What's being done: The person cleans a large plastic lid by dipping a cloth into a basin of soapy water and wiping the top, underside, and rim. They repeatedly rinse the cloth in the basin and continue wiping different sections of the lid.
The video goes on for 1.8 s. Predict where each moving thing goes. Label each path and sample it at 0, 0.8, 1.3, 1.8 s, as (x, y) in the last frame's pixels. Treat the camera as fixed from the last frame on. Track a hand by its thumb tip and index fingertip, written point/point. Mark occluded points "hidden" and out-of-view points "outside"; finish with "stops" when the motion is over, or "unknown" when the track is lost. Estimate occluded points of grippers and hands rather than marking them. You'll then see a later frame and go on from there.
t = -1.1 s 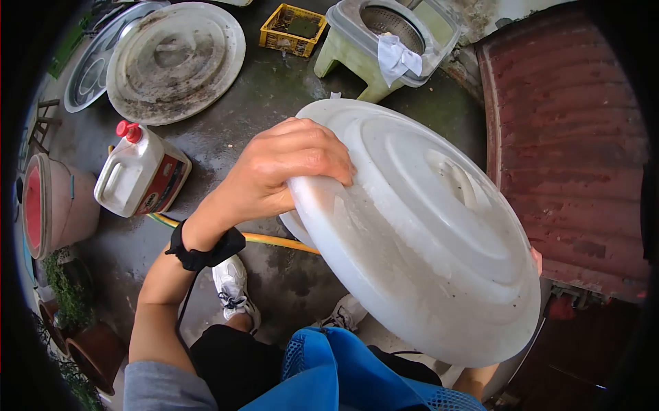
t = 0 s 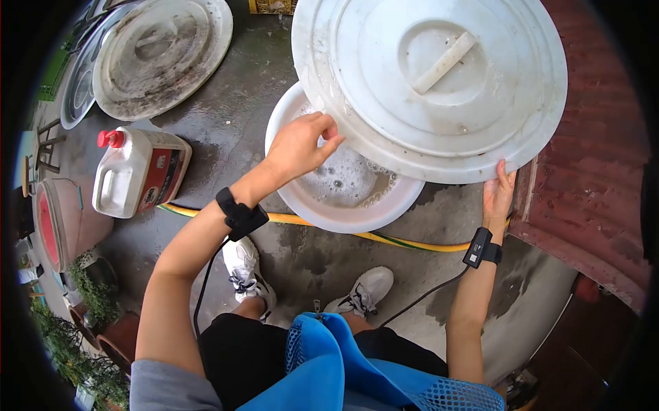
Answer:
large white plastic lid: (430, 70) (396, 79) (374, 87) (365, 82)
small white cloth: hidden (335, 160) (359, 96) (361, 86)
left hand: (333, 139)/(329, 129) (332, 148)/(333, 150) (320, 87)/(306, 64) (257, 92)/(253, 95)
right hand: (502, 160)/(508, 147) (466, 168)/(468, 154) (444, 171)/(454, 164) (356, 109)/(355, 83)

